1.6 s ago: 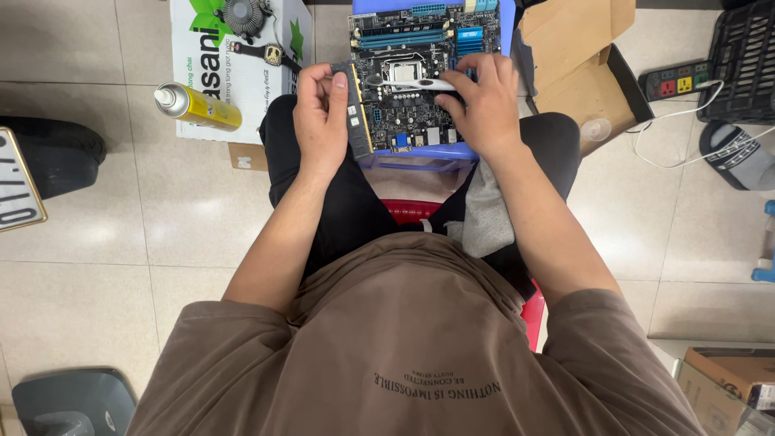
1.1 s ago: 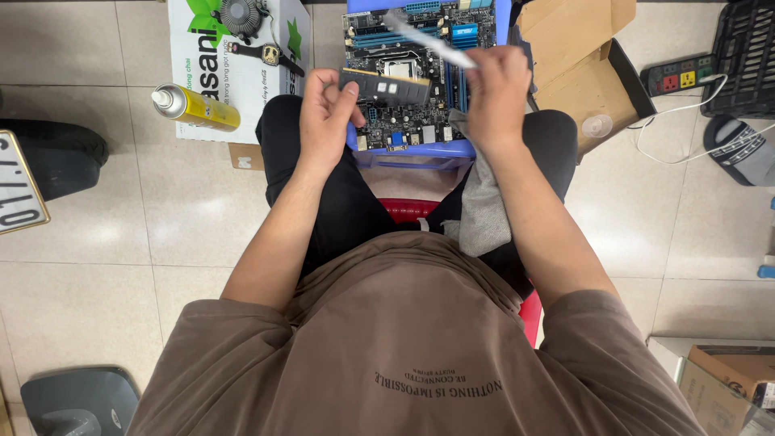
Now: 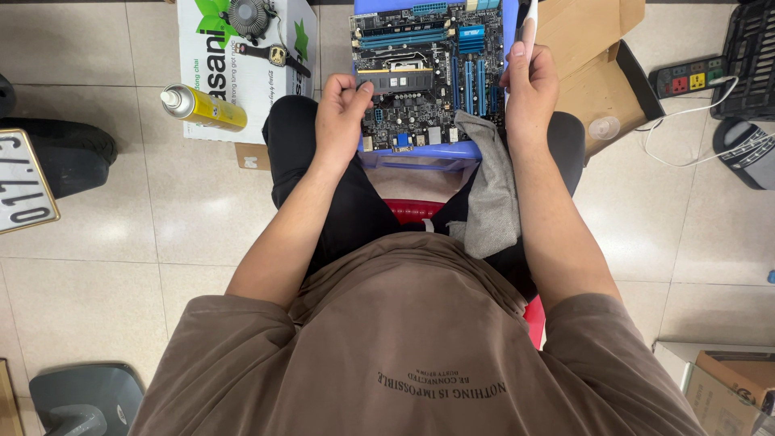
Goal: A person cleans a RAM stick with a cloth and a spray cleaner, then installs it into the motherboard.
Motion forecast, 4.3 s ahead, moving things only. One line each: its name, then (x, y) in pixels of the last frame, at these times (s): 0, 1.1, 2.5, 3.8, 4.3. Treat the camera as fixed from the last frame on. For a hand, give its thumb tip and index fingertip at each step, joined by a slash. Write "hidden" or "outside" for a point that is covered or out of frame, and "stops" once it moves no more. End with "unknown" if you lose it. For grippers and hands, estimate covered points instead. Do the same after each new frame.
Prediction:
black RAM stick: (395, 82) (404, 96) stops
white toothbrush: (529, 27) (533, 28) outside outside outside
left hand: (371, 91)/(362, 99) (396, 118)/(368, 111) (354, 36)/(362, 46) (353, 38)/(353, 38) (395, 35)/(394, 29)
right hand: (522, 53)/(514, 73) (527, 52)/(512, 69) (457, 23)/outside (460, 24)/outside (469, 18)/(514, 4)

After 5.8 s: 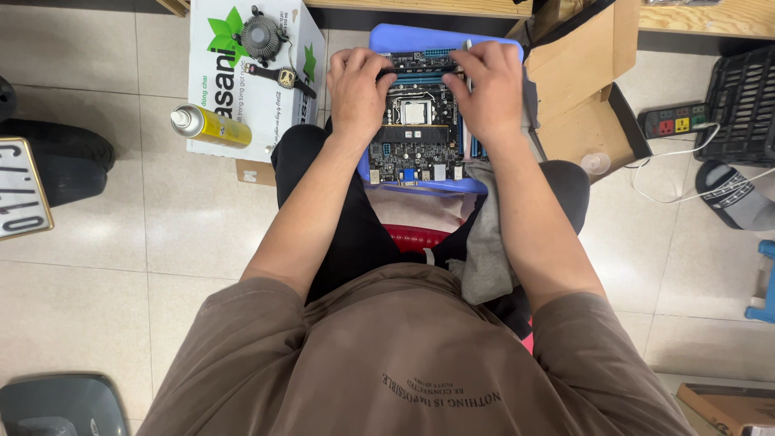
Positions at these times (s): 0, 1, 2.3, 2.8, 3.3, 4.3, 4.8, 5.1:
black RAM stick: (419, 70) (430, 75) (428, 193) (413, 200) (420, 206) (419, 203) (417, 202) (415, 198)
gray cloth: (486, 239) (486, 239) (455, 232) (454, 233) (448, 239) (447, 249) (442, 253) (438, 249)
left hand: (399, 79)/(395, 70) (421, 94)/(411, 96) (436, 194)/(432, 203) (422, 195)/(422, 186) (426, 185)/(426, 193) (427, 188)/(424, 195) (421, 180)/(419, 185) (419, 176)/(416, 184)
right hand: (446, 79)/(454, 55) (460, 75)/(466, 54) (472, 178)/(465, 179) (479, 176)/(464, 181) (456, 184)/(457, 175) (431, 196)/(434, 193) (423, 207)/(425, 202) (420, 211)/(422, 210)

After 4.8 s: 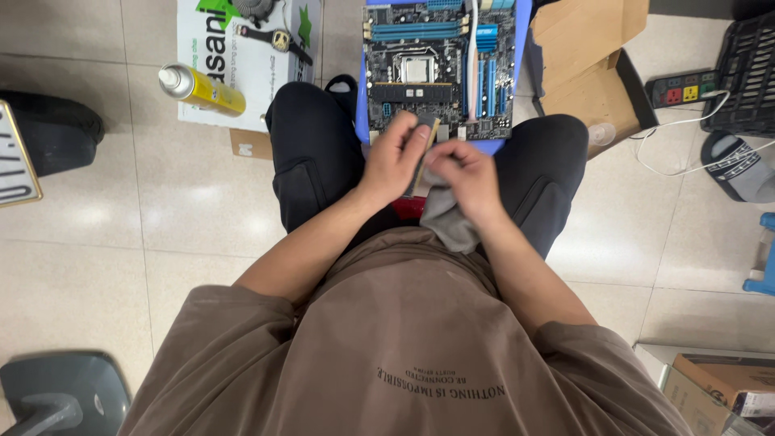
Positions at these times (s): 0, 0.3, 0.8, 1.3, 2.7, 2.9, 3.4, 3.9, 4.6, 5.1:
black RAM stick: (421, 157) (420, 153) (418, 157) (416, 154) (434, 178) (424, 172) (431, 173) (446, 182) (409, 128) (435, 166)
gray cloth: (447, 214) (442, 211) (440, 205) (436, 195) (457, 200) (445, 216) (487, 213) (477, 195) (434, 212) (457, 180)
left hand: (425, 137)/(423, 143) (424, 132)/(419, 142) (423, 135)/(420, 142) (423, 133)/(420, 143) (440, 148)/(437, 163) (427, 142)/(429, 157) (435, 147)/(434, 160) (456, 162)/(451, 175) (409, 104)/(411, 120) (442, 146)/(434, 158)
right hand: (427, 165)/(429, 160) (424, 170)/(426, 169) (429, 166)/(427, 161) (432, 153)/(429, 153) (460, 146)/(459, 150) (434, 183)/(436, 185) (499, 170)/(497, 166) (480, 153)/(480, 147) (442, 193)/(439, 191) (463, 142)/(464, 143)

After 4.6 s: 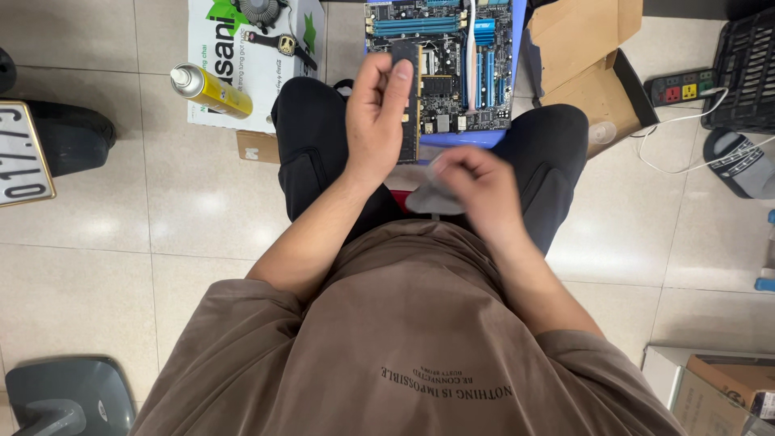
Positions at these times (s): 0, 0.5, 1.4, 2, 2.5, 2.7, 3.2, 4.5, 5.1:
black RAM stick: (407, 103) (433, 142) (419, 129) (429, 194) (435, 141) (425, 149) (429, 171) (418, 168) (447, 123)
gray cloth: (434, 194) (454, 155) (459, 180) (473, 190) (467, 185) (459, 190) (454, 165) (439, 200) (471, 140)
left hand: (406, 78)/(409, 96) (439, 120)/(431, 134) (417, 97)/(437, 92) (457, 173)/(471, 168) (426, 142)/(441, 138) (414, 135)/(424, 149) (435, 151)/(434, 172) (422, 146)/(420, 173) (461, 96)/(453, 124)
right hand: (441, 175)/(438, 173) (460, 119)/(461, 120) (467, 163)/(473, 145) (474, 171)/(476, 159) (479, 164)/(485, 162) (469, 167)/(472, 165) (449, 131)/(449, 134) (429, 188)/(433, 189) (482, 94)/(482, 91)

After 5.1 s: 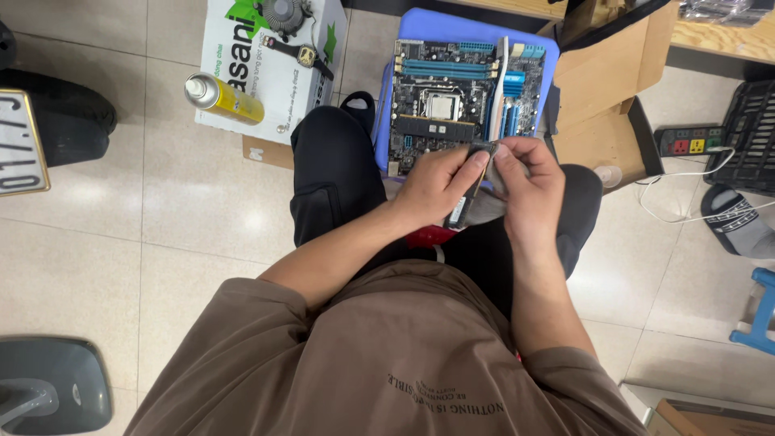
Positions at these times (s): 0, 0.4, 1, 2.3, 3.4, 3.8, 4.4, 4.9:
black RAM stick: (469, 187) (473, 168) (465, 167) (468, 171) (429, 125) (443, 121) (450, 152) (444, 141)
gray cloth: (488, 197) (496, 175) (481, 183) (484, 180) (451, 210) (466, 191) (459, 205) (473, 202)
left hand: (487, 165)/(474, 186) (491, 141)/(480, 167) (481, 144)/(471, 167) (485, 147)/(476, 172) (422, 96)/(430, 126) (437, 105)/(445, 126) (456, 129)/(449, 160) (444, 124)/(446, 151)
right hand: (505, 154)/(505, 151) (514, 138)/(510, 139) (495, 144)/(490, 144) (503, 143)/(495, 142) (440, 190)/(439, 188) (491, 149)/(488, 154) (458, 169)/(459, 170) (501, 152)/(500, 151)

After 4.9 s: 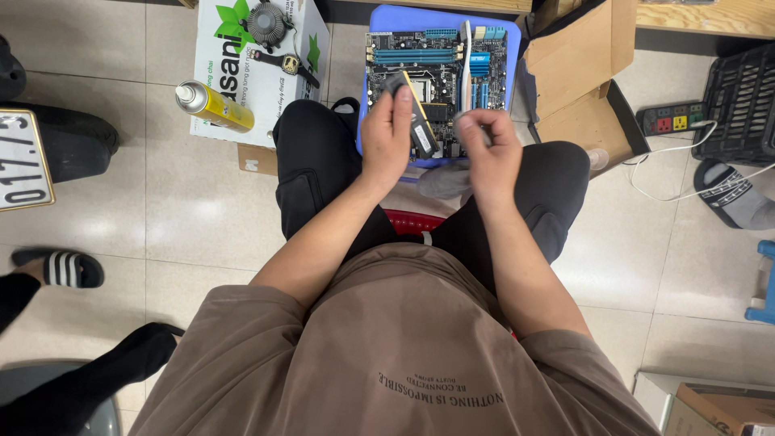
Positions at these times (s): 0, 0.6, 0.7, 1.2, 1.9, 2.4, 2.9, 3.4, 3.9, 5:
black RAM stick: (413, 116) (434, 119) (441, 118) (452, 112) (458, 110) (455, 111) (455, 122) (451, 116) (456, 126) (443, 133)
gray cloth: (448, 176) (447, 178) (448, 178) (449, 172) (457, 172) (457, 170) (460, 172) (455, 171) (463, 169) (454, 172)
left hand: (409, 98)/(416, 127) (431, 107)/(436, 128) (441, 112)/(443, 129) (447, 123)/(451, 128) (457, 138)/(447, 108) (452, 144)/(447, 116) (452, 152)/(453, 124) (445, 145)/(447, 116) (453, 151)/(458, 124) (438, 158)/(443, 135)
right hand: (468, 124)/(468, 124) (449, 128)/(455, 127) (458, 125)/(464, 126) (464, 119)/(471, 119) (470, 116)/(480, 115) (466, 121)/(477, 122) (478, 112)/(488, 114) (466, 118)/(474, 121) (484, 108)/(492, 110) (461, 120)/(474, 122)

